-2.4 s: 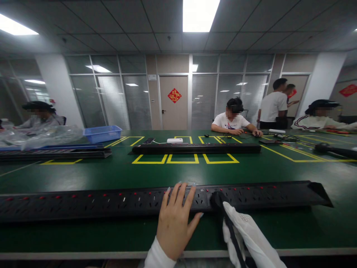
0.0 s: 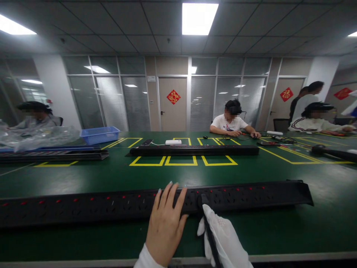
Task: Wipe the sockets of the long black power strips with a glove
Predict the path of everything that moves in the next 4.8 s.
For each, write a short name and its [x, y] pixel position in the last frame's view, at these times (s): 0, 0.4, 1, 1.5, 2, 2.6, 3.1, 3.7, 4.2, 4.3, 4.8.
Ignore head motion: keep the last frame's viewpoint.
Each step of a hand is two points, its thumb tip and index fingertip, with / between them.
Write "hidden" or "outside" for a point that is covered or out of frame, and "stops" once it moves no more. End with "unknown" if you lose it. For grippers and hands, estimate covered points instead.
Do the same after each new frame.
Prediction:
left hand: [182, 207]/[186, 187] [194, 211]/[199, 189] [192, 211]/[198, 189] [198, 211]/[200, 189] [194, 208]/[200, 188] [194, 211]/[200, 189] stops

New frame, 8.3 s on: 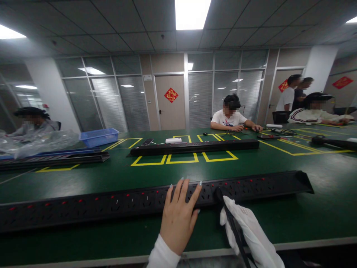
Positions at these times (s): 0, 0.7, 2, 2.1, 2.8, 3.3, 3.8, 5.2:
long black power strip with red lights: hidden [158, 201] [158, 201] [159, 201] [175, 200] [171, 201] stops
right hand: [224, 194]/[222, 221] [222, 194]/[225, 224] [219, 193]/[222, 222] [219, 192]/[220, 222] [212, 198]/[214, 208] [217, 193]/[213, 218] [217, 196]/[213, 218] [221, 201]/[226, 201]

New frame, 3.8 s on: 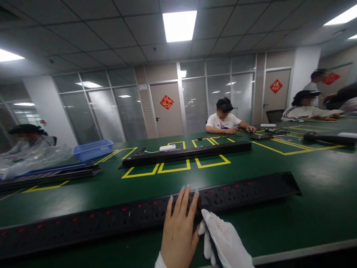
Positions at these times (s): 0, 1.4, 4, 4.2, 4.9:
right hand: [201, 206]/[199, 230] [206, 210]/[213, 210] [201, 210]/[196, 185] [202, 208]/[196, 183] [210, 211]/[204, 191]

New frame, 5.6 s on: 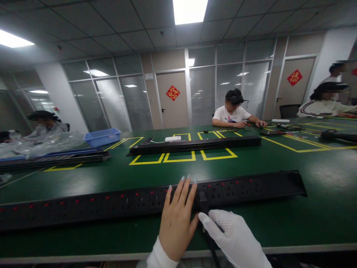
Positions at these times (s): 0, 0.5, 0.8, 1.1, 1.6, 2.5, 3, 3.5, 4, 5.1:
black power plug with cord: [203, 198] [202, 197] [202, 197] [202, 197] [219, 200] [216, 194] stops
left hand: [190, 207]/[197, 183] [193, 207]/[198, 183] [196, 206]/[198, 181] [191, 207]/[197, 182] [196, 205]/[198, 183] [195, 205]/[197, 183] [213, 208]/[210, 182] [213, 210]/[212, 183] [209, 208]/[211, 184] unknown
right hand: [202, 212]/[211, 232] [202, 210]/[202, 213] [202, 211]/[205, 219] [202, 213]/[206, 223] [221, 196]/[224, 219] [215, 198]/[221, 225] [217, 200]/[214, 222] [216, 199]/[219, 224] [219, 200]/[213, 217] [216, 202]/[216, 223]

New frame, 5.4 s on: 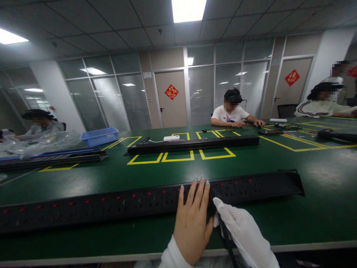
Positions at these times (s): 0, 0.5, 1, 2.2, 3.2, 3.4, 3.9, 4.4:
black power plug with cord: [215, 196] [216, 196] [215, 196] [216, 197] [216, 197] [214, 205] [245, 188] [232, 197]
left hand: [207, 209]/[210, 184] [207, 208]/[210, 183] [207, 208]/[210, 184] [205, 210]/[209, 184] [208, 210]/[209, 183] [215, 211]/[210, 184] unknown
right hand: [216, 205]/[215, 225] [216, 206]/[216, 225] [217, 207]/[213, 219] [210, 203]/[215, 218] [214, 206]/[217, 226] [216, 205]/[223, 236] [245, 185]/[247, 217] [234, 194]/[242, 226]

